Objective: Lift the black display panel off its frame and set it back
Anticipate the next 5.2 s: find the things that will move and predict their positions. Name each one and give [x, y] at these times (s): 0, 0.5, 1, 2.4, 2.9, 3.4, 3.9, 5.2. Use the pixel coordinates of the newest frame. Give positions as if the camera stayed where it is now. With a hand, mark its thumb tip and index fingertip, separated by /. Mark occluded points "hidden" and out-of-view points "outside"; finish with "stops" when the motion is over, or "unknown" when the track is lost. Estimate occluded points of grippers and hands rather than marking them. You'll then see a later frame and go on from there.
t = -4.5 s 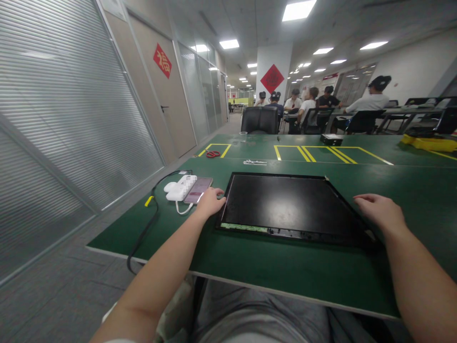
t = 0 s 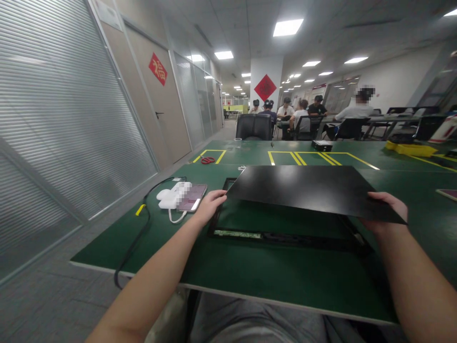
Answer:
black display panel: [303, 189] [367, 184] [383, 189] hidden [290, 189] [274, 192] [270, 197] [281, 204]
left hand: [226, 198]/[227, 194] [229, 207]/[230, 201] [222, 206]/[224, 194] [223, 195]/[221, 190] [219, 193]/[224, 188] [213, 192]/[217, 184] [213, 196]/[215, 185] [223, 208]/[222, 197]
right hand: [369, 196]/[372, 188] [377, 196]/[395, 196] [383, 202]/[403, 200] unknown

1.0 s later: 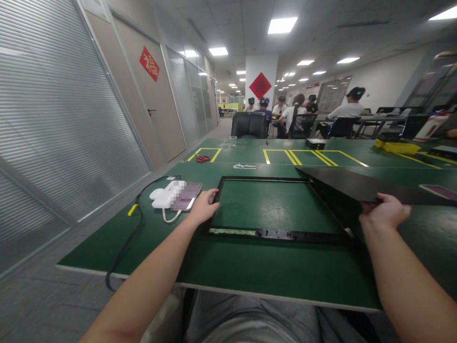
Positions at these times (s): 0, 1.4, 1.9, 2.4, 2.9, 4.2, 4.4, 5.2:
black display panel: [371, 186] hidden [284, 187] [269, 190] [265, 194] [275, 201] stops
left hand: [217, 204]/[219, 192] [218, 194]/[215, 189] [214, 192]/[218, 186] [207, 191]/[211, 182] [208, 194]/[210, 184] [218, 207]/[217, 196] [218, 207]/[217, 196] [222, 205]/[219, 196]

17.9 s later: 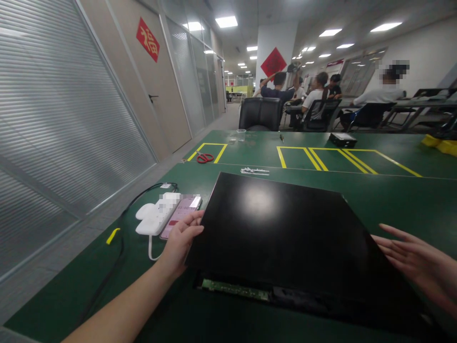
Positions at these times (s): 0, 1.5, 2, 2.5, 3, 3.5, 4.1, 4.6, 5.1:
left hand: [206, 227]/[206, 214] [216, 229]/[218, 219] [218, 230]/[219, 219] [221, 233]/[222, 223] [221, 235]/[224, 226] [221, 237]/[224, 226] [219, 238]/[225, 229] [217, 239]/[225, 229] [214, 239]/[221, 223]
right hand: [392, 244]/[378, 227] [385, 242]/[380, 238] unknown

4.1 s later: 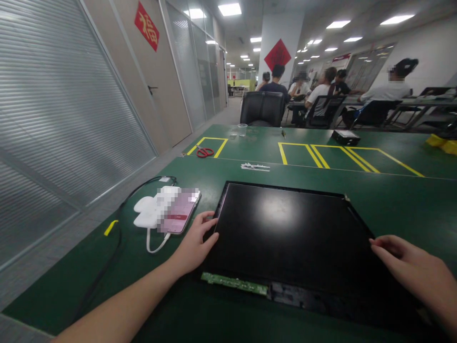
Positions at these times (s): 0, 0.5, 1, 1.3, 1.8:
left hand: [217, 233]/[224, 224] [216, 234]/[223, 224] [213, 234]/[220, 218] [208, 232]/[222, 219] [216, 228]/[221, 212]
right hand: [371, 244]/[374, 249] [370, 243]/[372, 249] [385, 240]/[383, 247] [376, 242]/[374, 246] [374, 240]/[373, 246]

